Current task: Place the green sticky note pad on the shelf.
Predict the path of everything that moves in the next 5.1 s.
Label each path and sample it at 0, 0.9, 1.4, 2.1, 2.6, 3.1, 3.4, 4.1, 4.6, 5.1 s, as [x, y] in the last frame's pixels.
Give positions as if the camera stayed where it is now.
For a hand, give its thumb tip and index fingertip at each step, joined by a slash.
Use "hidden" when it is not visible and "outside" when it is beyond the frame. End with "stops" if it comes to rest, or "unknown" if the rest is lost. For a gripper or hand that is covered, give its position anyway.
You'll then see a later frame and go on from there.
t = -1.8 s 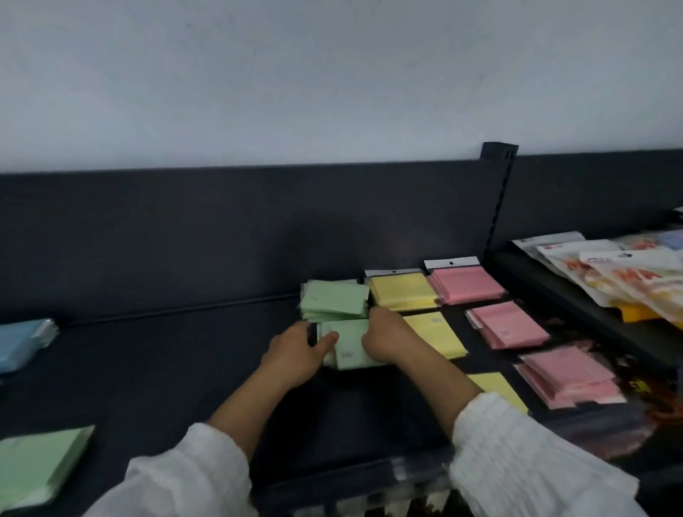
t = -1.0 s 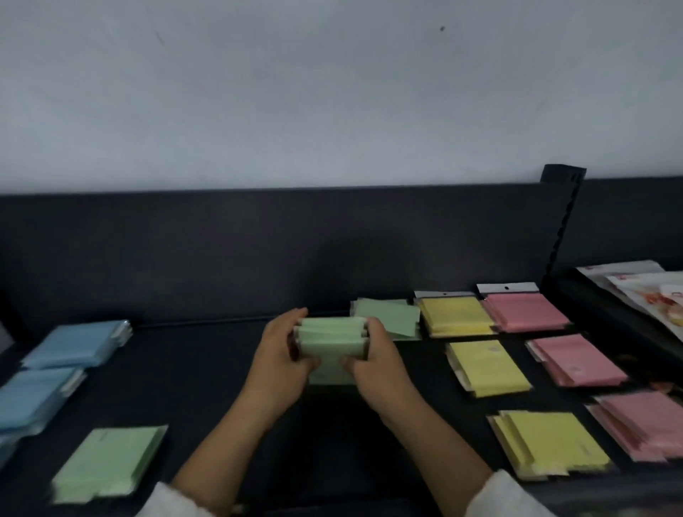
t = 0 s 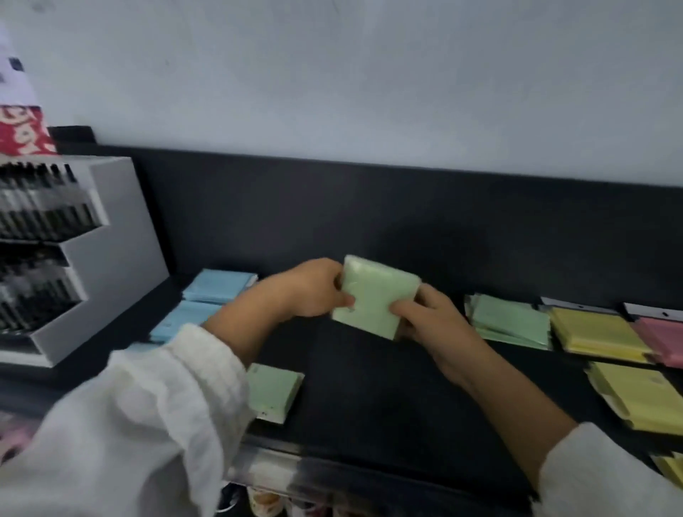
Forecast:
green sticky note pack: [376, 296] [289, 339] stops
green sticky note pack: [509, 321] [509, 321] [509, 321] [504, 319] [496, 323] [496, 321] [469, 309] [464, 322] [421, 267] [314, 287]
left hand: [353, 294]/[349, 290] [276, 335]/[268, 345] [390, 307]/[370, 308] [495, 307]/[469, 312] [496, 330]/[476, 303] [494, 331]/[475, 291] [467, 324]/[458, 280] [455, 342]/[445, 312] [409, 275]/[411, 263] [307, 282]/[296, 283]
right hand: [387, 305]/[384, 286] [299, 339]/[313, 344] [432, 311]/[438, 320] [523, 319]/[518, 289] [510, 333]/[498, 292] [510, 335]/[495, 299] [490, 312]/[472, 289] [494, 339]/[476, 307] [433, 284]/[426, 267] [328, 293]/[323, 291]

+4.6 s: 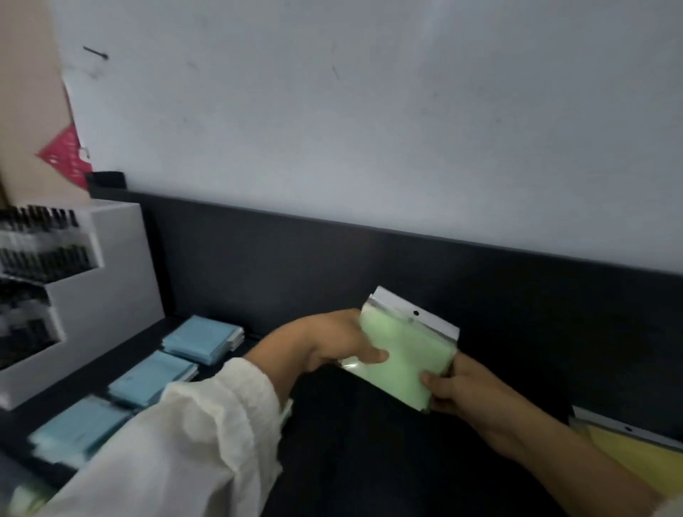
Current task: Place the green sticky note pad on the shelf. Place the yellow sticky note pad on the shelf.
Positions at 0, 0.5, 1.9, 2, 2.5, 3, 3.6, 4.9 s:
green sticky note pack: [403, 352] [291, 354] [284, 363] stops
left hand: [385, 362]/[393, 344] [280, 348]/[272, 346] [457, 428]/[466, 424] [548, 514]/[554, 509] outside outside outside outside
right hand: [414, 377]/[407, 355] [301, 364]/[299, 359] [616, 489]/[596, 478] outside outside outside outside outside

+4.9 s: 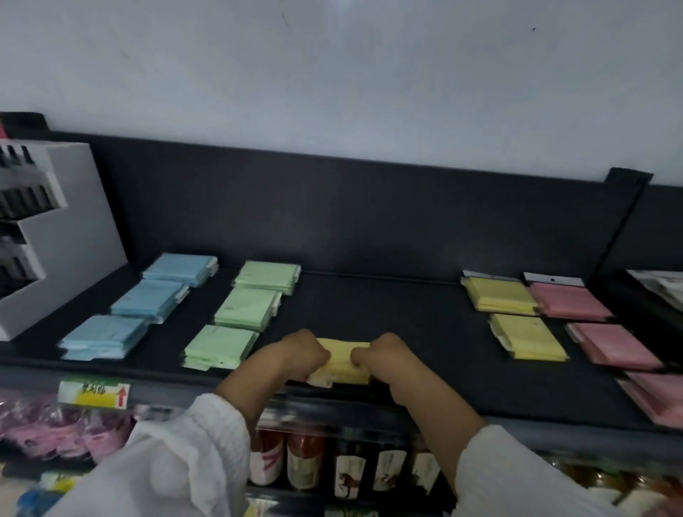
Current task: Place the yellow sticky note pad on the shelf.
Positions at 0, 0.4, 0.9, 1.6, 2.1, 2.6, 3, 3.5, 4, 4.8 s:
yellow sticky note pack: [527, 337] [527, 337] [527, 337] [514, 328] [475, 313] [393, 285] [352, 308] [349, 320] stops
left hand: [325, 353]/[319, 362] [325, 345]/[321, 314] [453, 328]/[447, 313] [492, 331]/[477, 297] [462, 319]/[444, 287] [387, 278]/[384, 273] [346, 302]/[344, 304] [342, 312]/[322, 311] [445, 273]/[427, 287] [488, 282]/[454, 284]
right hand: [352, 358]/[363, 359] [362, 349]/[375, 338] [536, 326]/[545, 328] [535, 341]/[522, 313] [493, 334]/[476, 300] [402, 280]/[396, 272] [368, 307]/[363, 306] [356, 312]/[365, 318] [497, 276]/[505, 273] [519, 290]/[508, 282]

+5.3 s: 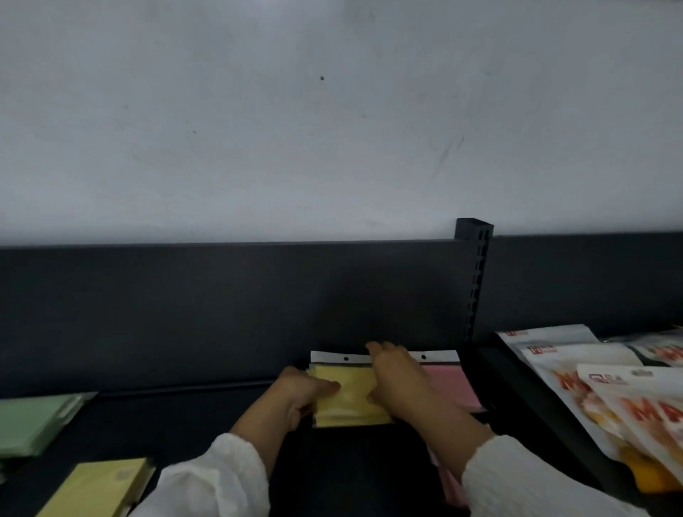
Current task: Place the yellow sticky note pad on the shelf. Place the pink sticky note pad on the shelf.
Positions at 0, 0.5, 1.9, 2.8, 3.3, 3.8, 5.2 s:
yellow sticky note pack with hang tab: [349, 393] [288, 408] [145, 394] [152, 410] [147, 418] stops
left hand: [344, 390]/[323, 382] [274, 416]/[268, 373] [120, 389]/[111, 410] [128, 405]/[119, 415] [149, 394]/[139, 397] outside/[371, 509] outside/[389, 503]
right hand: [371, 386]/[365, 340] [305, 407]/[311, 368] [164, 386]/[172, 390] [170, 399]/[184, 408] [201, 398]/[220, 396] [489, 495]/[496, 447] outside/[444, 478]

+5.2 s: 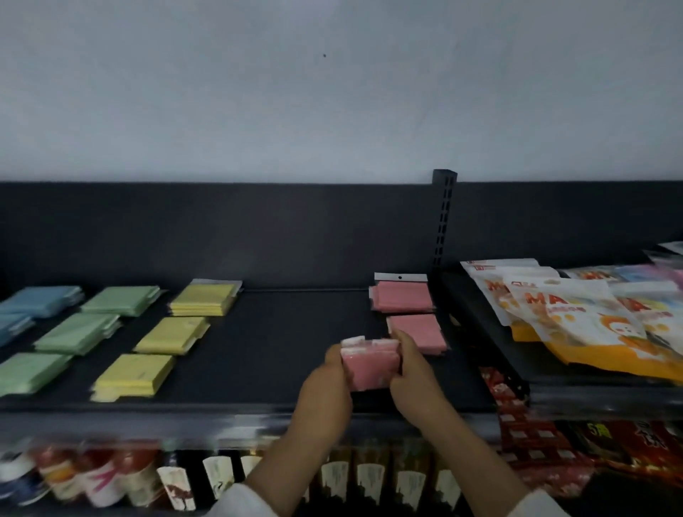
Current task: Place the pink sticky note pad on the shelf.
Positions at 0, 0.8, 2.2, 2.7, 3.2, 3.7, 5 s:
pink sticky note pack: [370, 364] [264, 372] [261, 366] stops
pink sticky note pack: [419, 333] [419, 333] [412, 335] [407, 328] [387, 317] [386, 310] [275, 334]
left hand: [343, 372]/[347, 333] [250, 367]/[249, 378] [389, 334]/[379, 326] [395, 336]/[388, 311] [368, 327]/[368, 296] [370, 318]/[371, 301] [276, 325]/[260, 333]
right hand: [390, 378]/[386, 327] [279, 369]/[284, 363] [423, 331]/[448, 324] [421, 336]/[418, 307] [397, 326]/[393, 303] [400, 318]/[393, 303] [291, 332]/[294, 332]

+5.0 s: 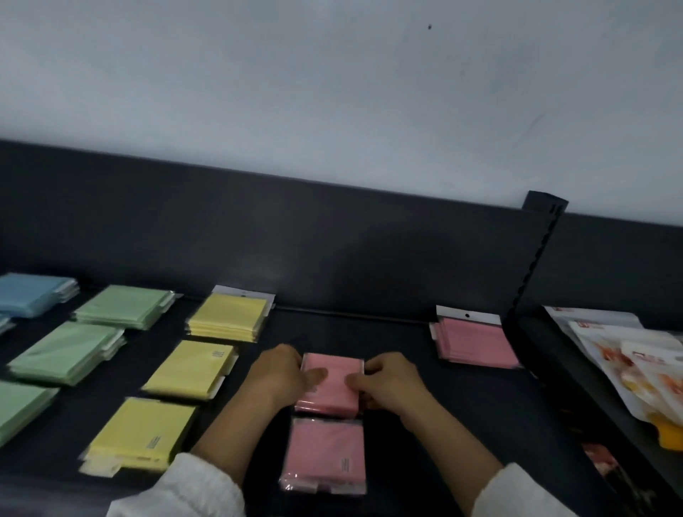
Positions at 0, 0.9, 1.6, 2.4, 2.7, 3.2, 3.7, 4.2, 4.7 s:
pink sticky note pack with hang tab: [474, 341] [471, 339] [472, 341] [463, 323] [392, 294] [342, 314] [339, 327] stops
left hand: [327, 368]/[303, 372] [460, 332]/[445, 342] [444, 344]/[455, 321] [438, 316]/[438, 306] [366, 285]/[371, 284] [323, 302]/[308, 326] [314, 312]/[305, 329] [313, 321]/[307, 329] [314, 319]/[307, 328]
right hand: [348, 381]/[353, 382] [486, 342]/[504, 343] [491, 356]/[499, 327] [480, 340]/[480, 309] [412, 306]/[410, 284] [359, 313]/[367, 310] [359, 322]/[369, 329] [367, 330]/[358, 344] [369, 340]/[390, 325]

